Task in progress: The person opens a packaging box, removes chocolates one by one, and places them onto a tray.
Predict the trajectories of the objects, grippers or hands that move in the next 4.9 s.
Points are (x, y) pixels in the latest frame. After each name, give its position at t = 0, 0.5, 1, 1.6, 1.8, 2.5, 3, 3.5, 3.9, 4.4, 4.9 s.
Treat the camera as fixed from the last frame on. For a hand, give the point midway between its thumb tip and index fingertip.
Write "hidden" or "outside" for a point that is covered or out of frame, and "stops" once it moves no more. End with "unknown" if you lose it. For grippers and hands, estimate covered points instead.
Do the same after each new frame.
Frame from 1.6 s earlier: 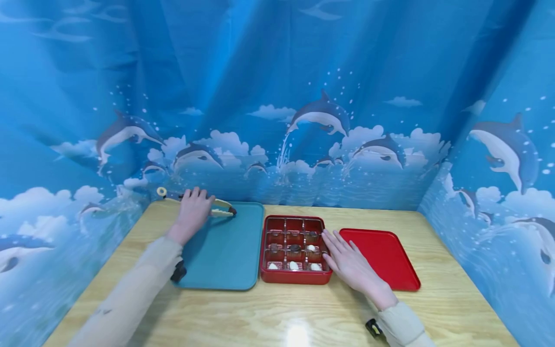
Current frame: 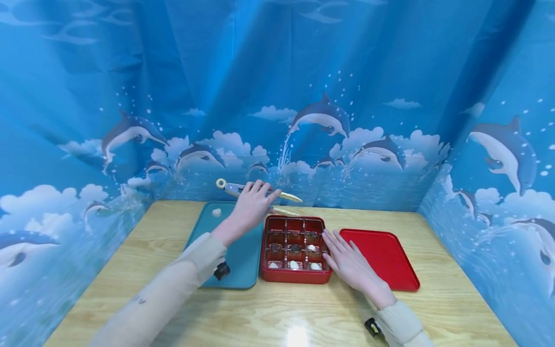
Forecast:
cream-tipped metal tongs: (259, 195) (285, 196) (302, 199) (310, 203) (309, 204) (288, 203) (276, 206) (245, 205) (221, 204) (219, 200) (226, 198)
dark round chocolate: (310, 236) (310, 236) (310, 236) (313, 233) (313, 232) (316, 228) (314, 221) (286, 209) (263, 206) (253, 208) (255, 212)
left hand: (278, 201) (299, 202) (310, 209) (312, 215) (311, 215) (302, 209) (290, 211) (261, 204) (238, 203) (234, 203) (239, 201)

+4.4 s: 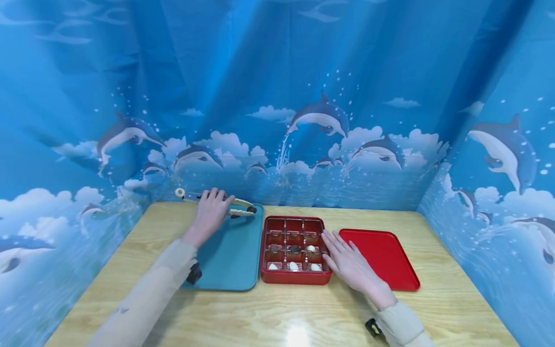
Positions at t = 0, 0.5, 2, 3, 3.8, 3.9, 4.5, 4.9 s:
cream-tipped metal tongs: (217, 201) (225, 199) (227, 212) (263, 210) (265, 211) (269, 211) (265, 210) (247, 209)
brown rectangular chocolate: (274, 249) (274, 249) (274, 249) (274, 249) (274, 249) (274, 249) (277, 246) (275, 235)
left hand: (232, 204) (237, 202) (246, 215) (270, 221) (271, 223) (273, 223) (271, 223) (262, 224)

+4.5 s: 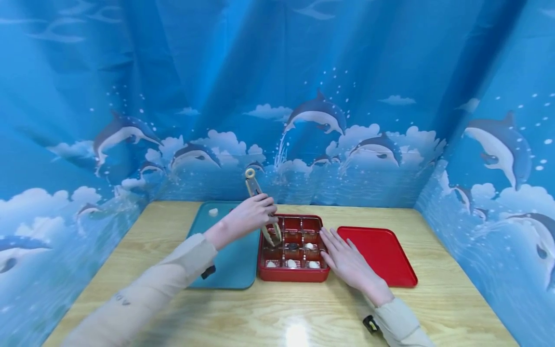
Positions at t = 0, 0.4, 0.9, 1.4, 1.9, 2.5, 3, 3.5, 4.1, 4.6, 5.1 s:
cream-tipped metal tongs: (263, 208) (245, 208) (230, 216) (190, 215) (161, 217) (173, 210) (169, 212) (188, 216) (222, 213) (254, 213) (270, 215)
brown rectangular chocolate: (275, 244) (273, 234) (268, 226) (237, 214) (207, 220) (208, 225) stops
left hand: (269, 221) (260, 222) (248, 221) (211, 214) (184, 216) (189, 218) (190, 214) (208, 212) (244, 215) (271, 220) (277, 228)

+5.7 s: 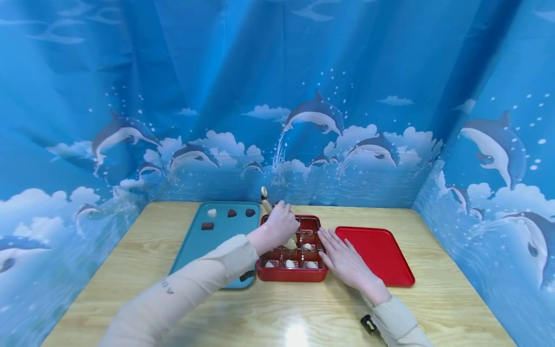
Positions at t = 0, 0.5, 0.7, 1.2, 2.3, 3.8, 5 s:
cream-tipped metal tongs: (278, 221) (277, 217) (271, 216) (259, 223) (192, 217) (207, 215) (278, 214)
dark oval chocolate: (292, 245) (293, 243) (293, 242) (294, 238) (237, 215) (229, 227) (229, 227)
left hand: (285, 232) (282, 228) (279, 227) (276, 228) (213, 215) (227, 214) (292, 223)

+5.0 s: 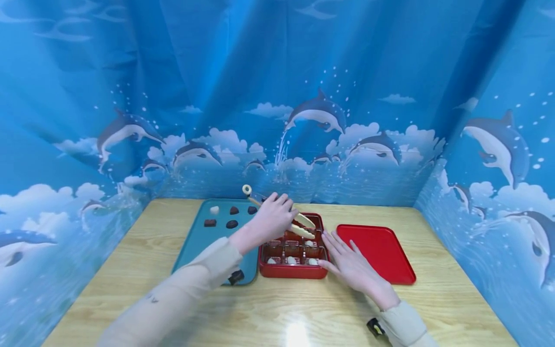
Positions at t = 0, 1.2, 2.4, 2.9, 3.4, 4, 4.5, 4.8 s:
cream-tipped metal tongs: (280, 211) (306, 214) (273, 214) (239, 209) (207, 206) (218, 209) (221, 209) (216, 207)
white round chocolate: (310, 244) hidden (308, 231) (281, 216) (248, 213) (249, 222) stops
left hand: (294, 220) (312, 226) (289, 221) (258, 210) (227, 208) (233, 214) (235, 212) (235, 207)

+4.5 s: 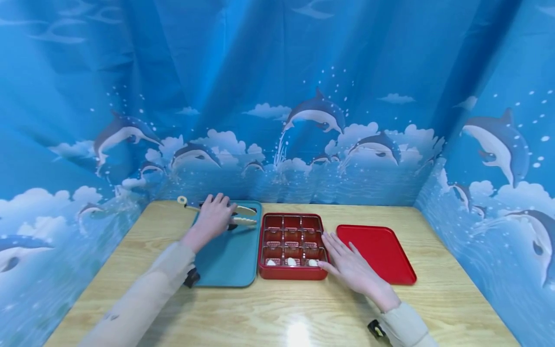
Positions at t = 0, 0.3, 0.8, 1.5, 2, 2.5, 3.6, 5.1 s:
cream-tipped metal tongs: (219, 210) (215, 209) (218, 216) (240, 220) (256, 220) (261, 223) (255, 225) (243, 225)
left hand: (234, 213) (234, 209) (240, 215) (256, 233) (265, 239) (268, 239) (265, 239) (258, 237)

